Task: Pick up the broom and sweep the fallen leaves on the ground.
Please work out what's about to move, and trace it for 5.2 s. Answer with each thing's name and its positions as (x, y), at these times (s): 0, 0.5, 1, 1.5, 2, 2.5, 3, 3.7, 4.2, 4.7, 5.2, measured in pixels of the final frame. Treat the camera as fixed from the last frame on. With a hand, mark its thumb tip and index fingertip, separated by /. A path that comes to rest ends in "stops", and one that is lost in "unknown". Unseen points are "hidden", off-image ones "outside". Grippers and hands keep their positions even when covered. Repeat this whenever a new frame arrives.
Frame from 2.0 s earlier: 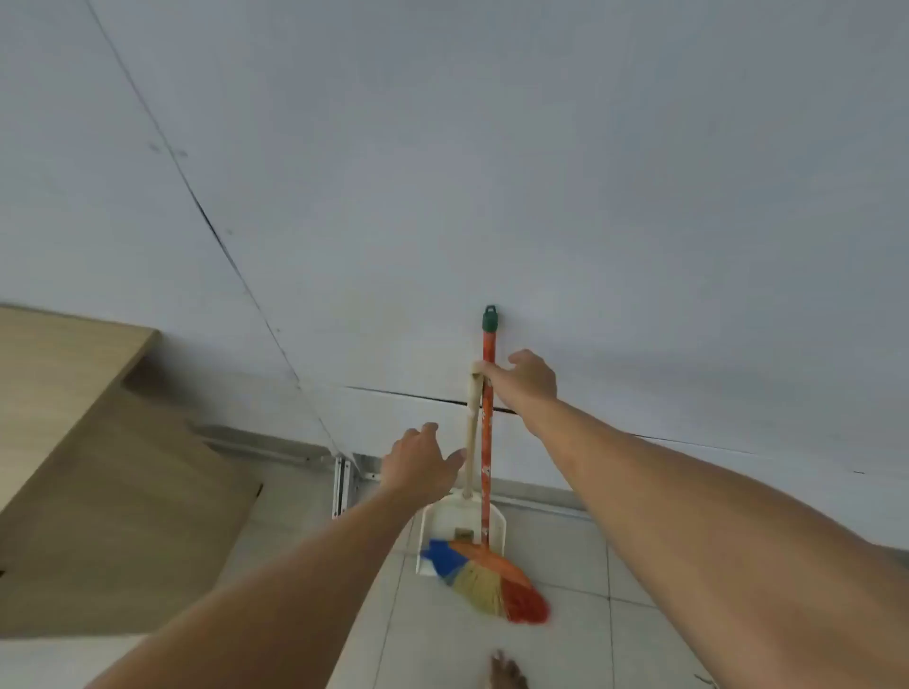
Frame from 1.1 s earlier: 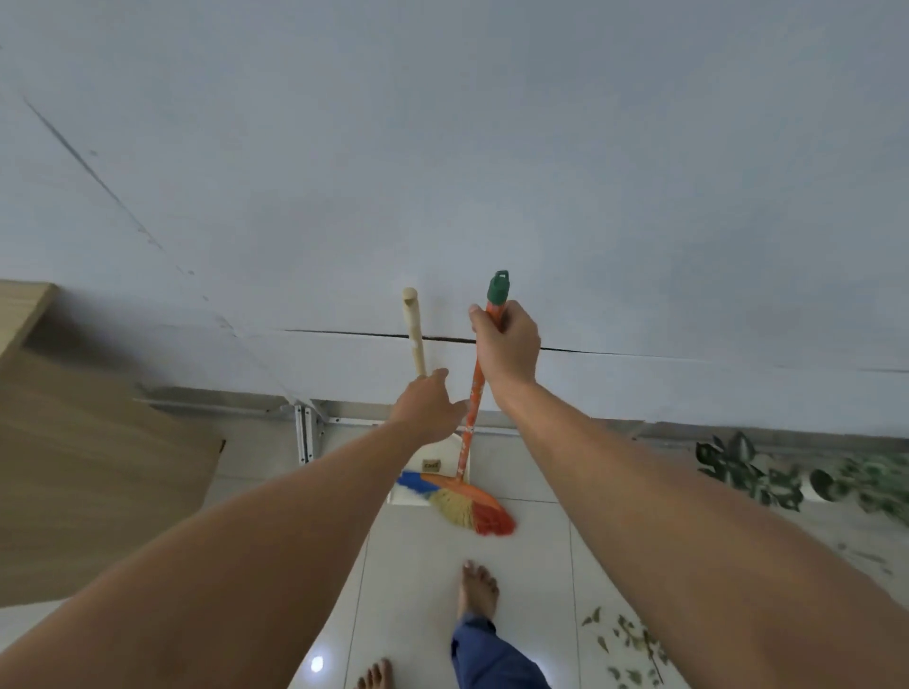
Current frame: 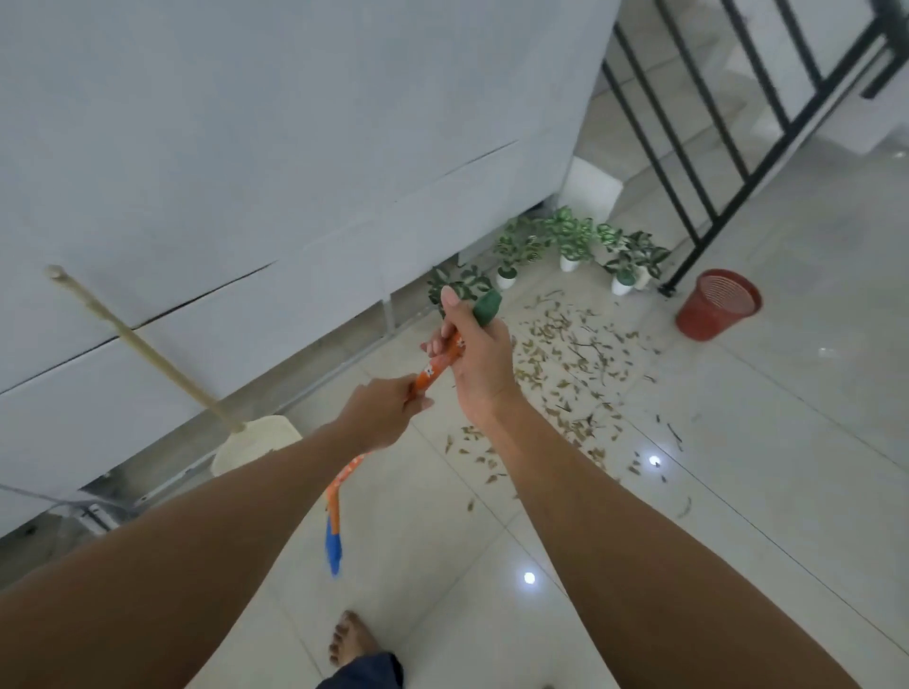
orange broom with multicolored bristles: (381, 423) (587, 471) (585, 493) (631, 499) (702, 467) (706, 474) (693, 499) (737, 477) (768, 458) (684, 450) (658, 421)
left hand: (431, 393)/(419, 402) (613, 454)/(594, 464) (631, 468)/(616, 476) (670, 479)/(662, 485) (724, 441)/(714, 448) (741, 456)/(726, 458) (709, 478)/(695, 481) (772, 457)/(753, 456) (803, 443)/(790, 447) (702, 451)/(692, 449) (692, 408)/(687, 415)
right hand: (439, 297)/(446, 340) (820, 380)/(760, 419) (749, 408)/(782, 434) (753, 420)/(798, 443) (866, 360)/(883, 389) (848, 390)/(888, 410) (801, 414)/(842, 432) (870, 407)/outside outside (795, 398)/(822, 426) (792, 349)/(821, 378)

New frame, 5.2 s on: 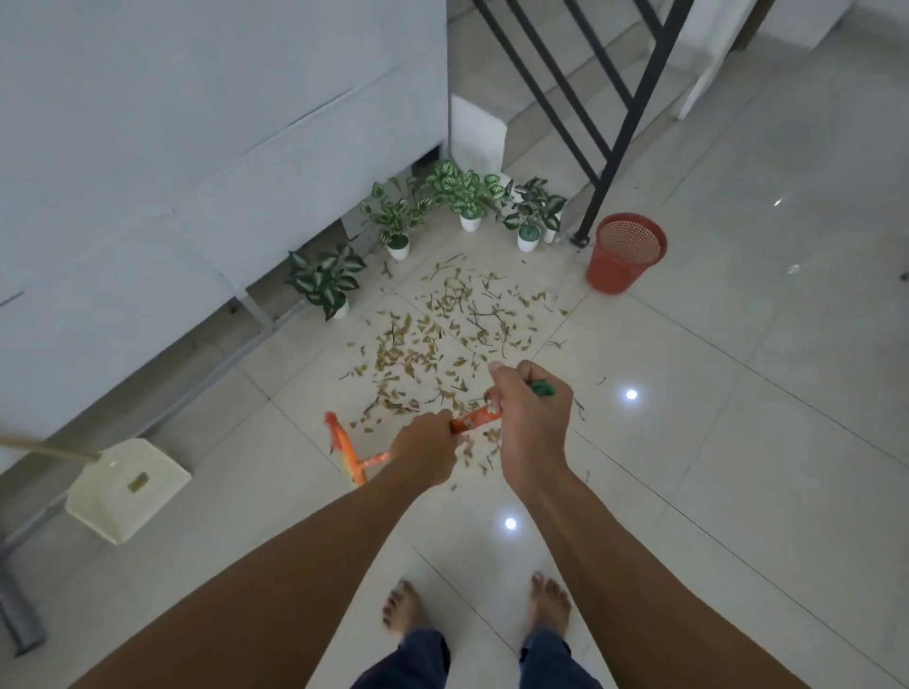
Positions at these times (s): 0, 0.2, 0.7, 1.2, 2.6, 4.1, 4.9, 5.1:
orange broom with multicolored bristles: (405, 452) (335, 449) (371, 418) (334, 438) (574, 534) (263, 350) (298, 334) (335, 331)
dry leaves and twigs: (440, 341) (416, 342) (384, 335) (394, 342) (520, 411) (354, 297) (360, 286) (357, 279)
left hand: (455, 427)/(448, 437) (381, 442)/(378, 444) (430, 417)/(426, 422) (378, 446)/(379, 455) (596, 499)/(580, 501) (307, 364)/(312, 369) (342, 354)/(343, 362) (384, 358)/(392, 361)
right hand: (496, 371)/(519, 410) (409, 391)/(425, 423) (452, 374)/(456, 399) (398, 415)/(406, 449) (665, 492)/(687, 523) (322, 298)/(313, 334) (357, 296)/(343, 325) (399, 286)/(379, 311)

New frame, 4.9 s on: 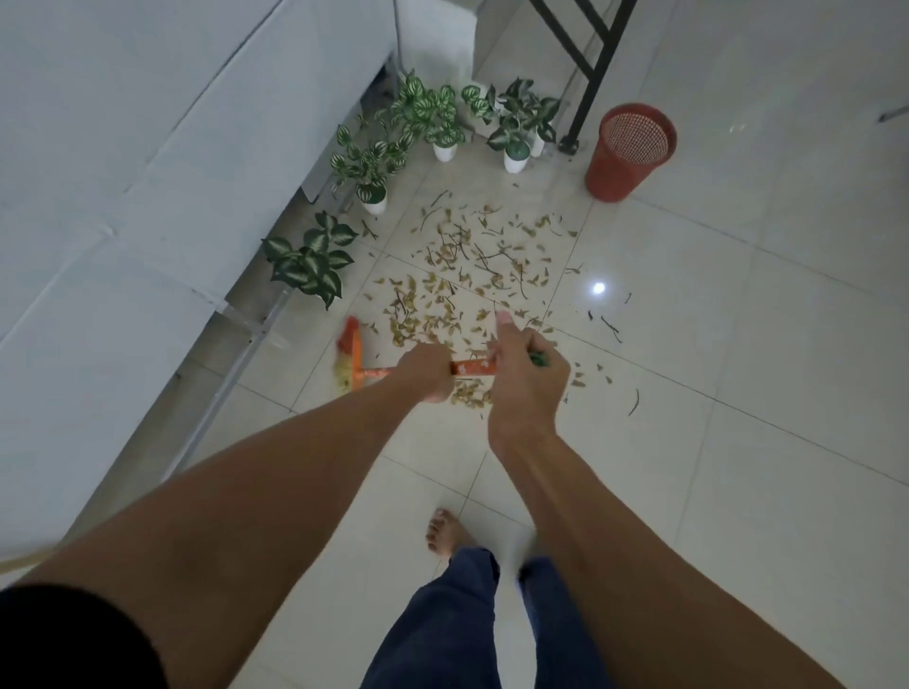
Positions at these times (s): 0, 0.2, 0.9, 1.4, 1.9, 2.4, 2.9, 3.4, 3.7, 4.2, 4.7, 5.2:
orange broom with multicolored bristles: (406, 372) (463, 360) (510, 282) (480, 248) (447, 188) (475, 168) (427, 145) (455, 139) (440, 148) (461, 153) (529, 181) (570, 297)
dry leaves and twigs: (466, 291) (471, 286) (526, 243) (519, 218) (492, 207) (485, 169) (470, 190) (481, 178) (473, 189) (489, 196) (516, 189) (566, 237)
left hand: (440, 372)/(443, 380) (501, 366)/(510, 366) (529, 299)/(536, 300) (499, 263)/(505, 265) (468, 217)/(474, 218) (508, 206)/(509, 206) (455, 169)/(453, 172) (486, 177)/(487, 182) (469, 177)/(465, 182) (485, 190)/(486, 189) (573, 223)/(562, 223) (602, 323)/(587, 329)
right hand: (503, 317)/(513, 365) (588, 300)/(594, 346) (624, 214)/(645, 248) (565, 189)/(571, 212) (535, 118)/(541, 147) (578, 95)/(587, 108) (496, 59)/(510, 71) (549, 50)/(559, 59) (517, 88)/(531, 86) (543, 95)/(551, 96) (671, 127)/(675, 139) (710, 266)/(726, 290)

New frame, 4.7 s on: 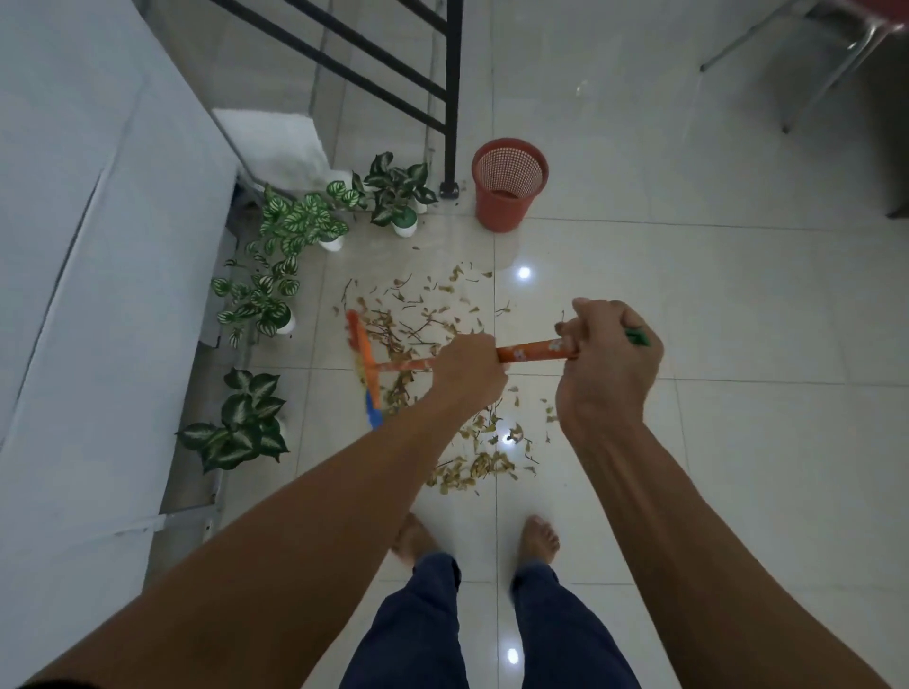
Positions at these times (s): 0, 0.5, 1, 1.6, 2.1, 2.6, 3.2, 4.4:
orange broom with multicolored bristles: (443, 362) (534, 468) (524, 562) outside outside outside outside outside
dry leaves and twigs: (433, 376) (504, 410) (534, 446) (469, 613) outside outside (659, 659) (787, 601)
left hand: (500, 357)/(489, 362) (569, 447)/(557, 460) (542, 528)/(528, 533) (672, 630)/(634, 614) outside outside outside outside
right hand: (570, 306)/(583, 333) (661, 419)/(693, 462) (645, 537)/(662, 579) outside outside outside outside outside

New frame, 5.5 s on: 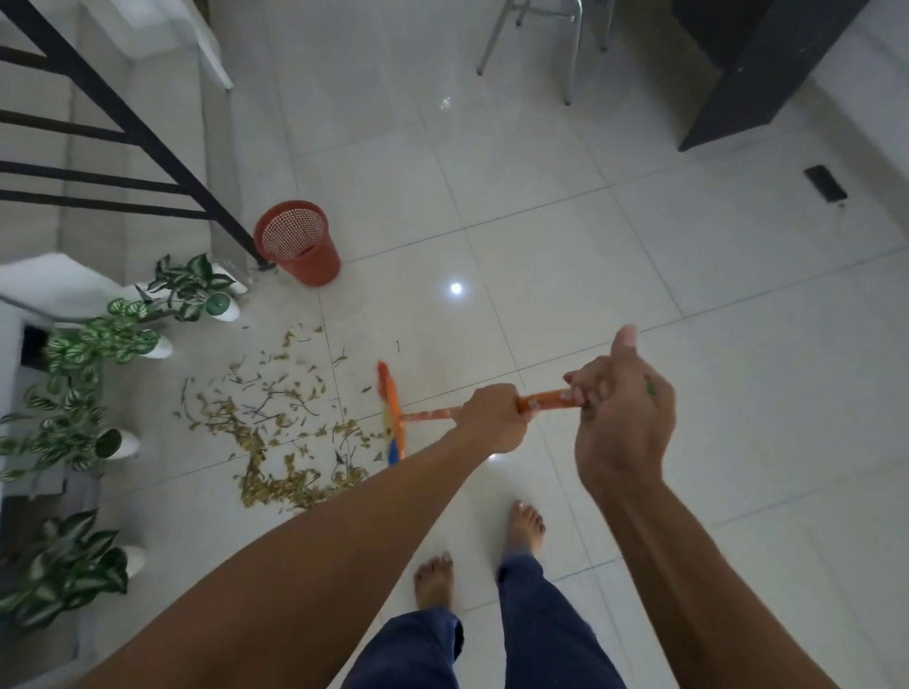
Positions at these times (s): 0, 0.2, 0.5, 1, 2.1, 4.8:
orange broom with multicolored bristles: (466, 411) (515, 345) (462, 363) (446, 281) (262, 238) (85, 275)
dry leaves and twigs: (270, 433) (291, 405) (304, 387) (257, 356) (137, 319) (55, 331)
left hand: (528, 404)/(516, 414) (561, 346)/(553, 357) (495, 356)/(487, 370) (487, 277)/(485, 291) (336, 232)/(332, 245) (214, 340)/(204, 344)
right hand: (621, 331)/(594, 400) (646, 254)/(620, 327) (534, 280)/(537, 342) (478, 191)/(489, 255) (262, 87)/(272, 144) outside/(50, 263)

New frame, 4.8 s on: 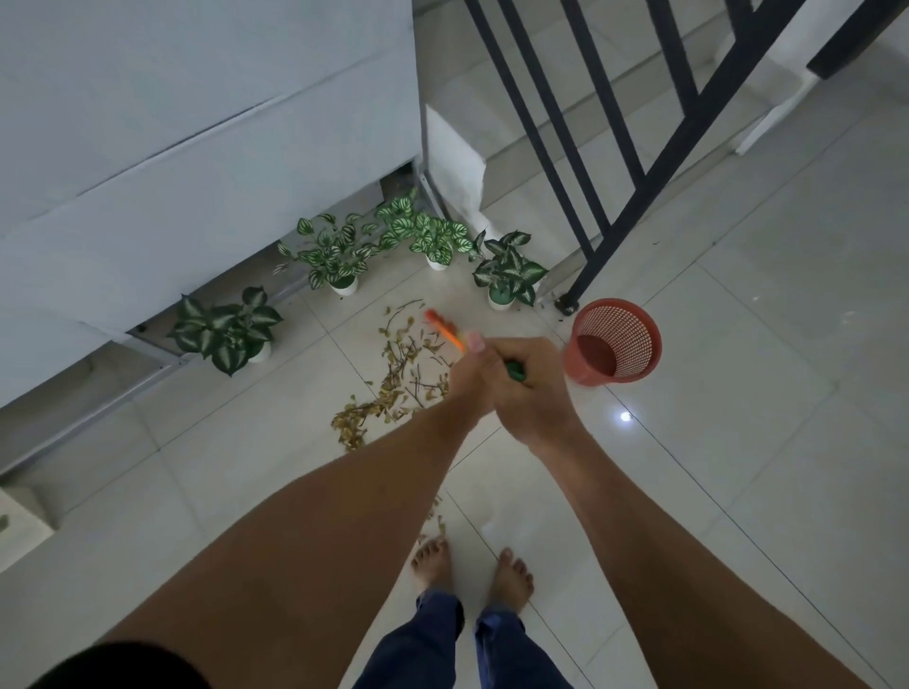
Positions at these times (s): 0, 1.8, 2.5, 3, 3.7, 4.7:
orange broom with multicolored bristles: (472, 367) (403, 302) (404, 335) (395, 360) (507, 426) (640, 495)
dry leaves and twigs: (395, 384) (336, 386) (335, 393) (327, 414) (401, 499) (504, 534)
left hand: (461, 507)/(453, 471) (436, 524)/(424, 497) (432, 529)/(420, 500) (441, 510)/(434, 484) (529, 405)/(525, 409) (659, 480)/(637, 484)
right hand: (469, 326)/(466, 385) (350, 269)/(383, 315) (341, 293)/(372, 342) (365, 306)/(390, 351) (608, 372)/(614, 448) (777, 480)/(783, 542)

